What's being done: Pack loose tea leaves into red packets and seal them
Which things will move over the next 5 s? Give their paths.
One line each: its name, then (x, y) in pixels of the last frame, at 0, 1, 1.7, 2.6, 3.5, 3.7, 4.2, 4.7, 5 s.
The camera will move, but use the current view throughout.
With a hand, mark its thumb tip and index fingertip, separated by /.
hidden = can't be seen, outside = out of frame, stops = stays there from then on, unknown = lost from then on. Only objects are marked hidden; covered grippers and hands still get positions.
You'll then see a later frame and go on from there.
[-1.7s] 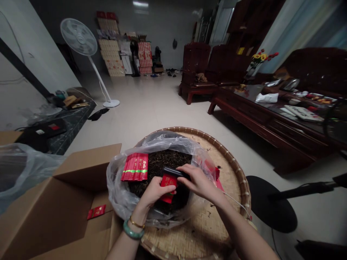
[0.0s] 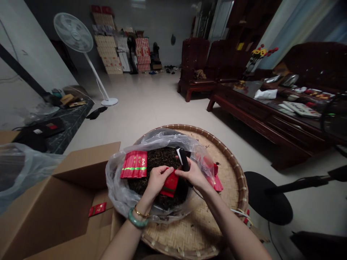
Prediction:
black handheld heat sealer: (184, 162) (186, 162) (192, 163) stops
red tea packet: (170, 183) (94, 168) hidden hidden hidden hidden hidden hidden hidden
red tea packet: hidden (137, 165) (158, 172) (164, 176) (165, 182) (164, 181) (163, 175) (151, 174) (149, 174)
left hand: (174, 168)/(173, 175) (127, 165)/(133, 159) (152, 173)/(152, 173) (160, 177)/(161, 176) (152, 176)/(160, 176) (150, 173)/(159, 175) (164, 179)/(166, 166) (157, 177)/(151, 166) (155, 176)/(149, 165)
right hand: (174, 172)/(176, 159) (186, 167)/(187, 156) (169, 168)/(169, 155) (171, 168)/(171, 169) (170, 182)/(165, 186) (171, 179)/(167, 186) (169, 170)/(162, 176) (167, 177)/(163, 161) (163, 177)/(161, 164)

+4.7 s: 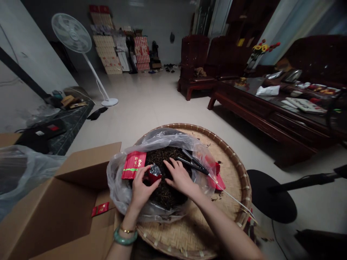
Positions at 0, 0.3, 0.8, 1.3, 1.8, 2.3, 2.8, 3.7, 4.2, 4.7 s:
red tea packet: (152, 175) (151, 174) (151, 173) (152, 174) (157, 174) (160, 176) (157, 173) (163, 179) (159, 185) (159, 185)
left hand: (158, 177)/(152, 166) (157, 177)/(150, 166) (156, 177)/(150, 166) (157, 177)/(152, 167) (161, 177)/(156, 166) (165, 178)/(161, 167) (160, 176)/(157, 166) (165, 174)/(168, 174) (164, 178)/(166, 180) (165, 178)/(165, 177)
right hand: (168, 177)/(164, 161) (164, 177)/(162, 164) (171, 166)/(170, 158) (180, 157)/(178, 158) (181, 160)/(178, 158) (170, 169)/(168, 166) (178, 164)/(175, 160) (170, 171)/(165, 162) (173, 176)/(165, 168) (172, 175)/(162, 163)

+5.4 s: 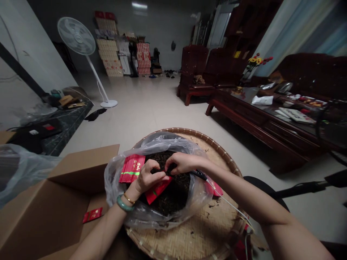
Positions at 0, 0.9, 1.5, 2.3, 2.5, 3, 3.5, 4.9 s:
red tea packet: (158, 188) (160, 183) (156, 169) (156, 181) (157, 182) (160, 182) (166, 184) (165, 187)
left hand: (166, 177)/(163, 174) (155, 181)/(163, 173) (161, 176)/(158, 157) (153, 174)/(155, 174) (156, 177)/(157, 177) (157, 175)/(158, 174) (163, 178)/(163, 179) (166, 179)/(167, 180)
right hand: (172, 174)/(164, 174) (170, 180)/(164, 175) (170, 186)/(166, 172) (177, 177)/(172, 171) (177, 178)/(174, 171) (180, 168)/(177, 167) (177, 174)/(175, 166) (175, 176)/(166, 173)

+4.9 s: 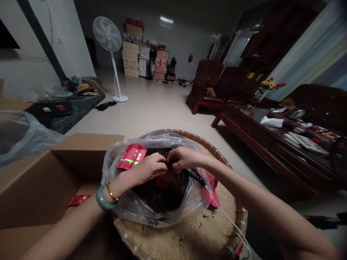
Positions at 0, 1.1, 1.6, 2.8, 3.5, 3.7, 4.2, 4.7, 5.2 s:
red tea packet: (164, 178) (164, 178) (163, 179) (166, 178) (163, 179) (162, 175) (170, 178) (171, 184) (174, 179)
left hand: (166, 171)/(167, 173) (165, 171)/(165, 171) (163, 175)/(162, 175) (161, 177)/(161, 177) (161, 177)/(162, 178) (163, 177)/(164, 159) (173, 169)/(173, 167) (173, 173)/(172, 172) (172, 178)/(173, 175)
right hand: (176, 169)/(167, 166) (171, 170)/(164, 168) (172, 174)/(163, 169) (166, 175)/(164, 172) (163, 182)/(163, 179) (165, 177)/(164, 177) (171, 166)/(173, 165) (175, 172)/(176, 174) (179, 178)/(177, 176)

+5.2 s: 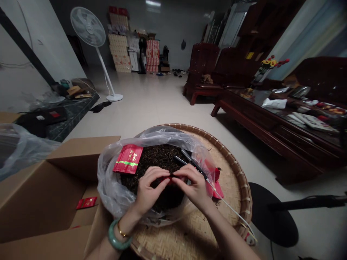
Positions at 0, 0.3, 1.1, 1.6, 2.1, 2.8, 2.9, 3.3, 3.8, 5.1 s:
black handheld heat sealer: (192, 163) (192, 163) (192, 163) (192, 163) (192, 163) (189, 158) (188, 163) (175, 171) (177, 158) (186, 157)
red tea packet: (170, 179) (169, 185) (171, 179) (171, 191) (167, 187) (163, 181) (164, 181) (168, 186) (168, 180) (166, 177)
left hand: (168, 179)/(169, 175) (165, 185)/(168, 184) (166, 172)/(167, 161) (171, 176)/(166, 176) (178, 183)/(175, 178) (170, 178)/(171, 172) (171, 179)/(172, 173) (177, 183)/(175, 180) (176, 181)/(174, 177) (173, 175)/(172, 170)
right hand: (174, 178)/(173, 176) (173, 185)/(172, 183) (175, 171)/(176, 161) (172, 176)/(174, 177) (171, 171)/(171, 175) (186, 165)/(186, 154) (185, 171)/(183, 157) (176, 177)/(170, 168) (178, 165)/(174, 160) (185, 163)/(185, 153)

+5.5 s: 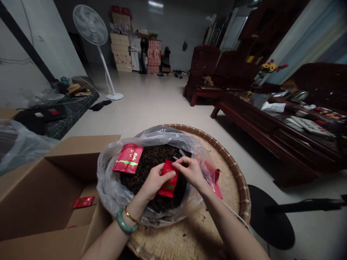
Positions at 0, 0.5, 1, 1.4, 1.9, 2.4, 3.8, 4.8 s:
red tea packet: (169, 179) (169, 183) (44, 204) (77, 205) stops
red tea packet: hidden hidden (134, 155) (133, 154) (133, 155) (158, 169) (166, 178) (154, 171)
left hand: (176, 172)/(174, 168) (163, 162)/(170, 167) (134, 159)/(134, 152) (132, 160)/(131, 152) (134, 160)/(128, 153) (158, 171)/(156, 170) (156, 169)/(164, 167) (153, 175)/(153, 164)
right hand: (173, 164)/(174, 166) (175, 168)/(179, 170) (158, 152)/(155, 147) (166, 166)/(165, 166) (162, 171)/(162, 170) (169, 165)/(168, 152) (174, 174)/(165, 177) (173, 172)/(170, 166)

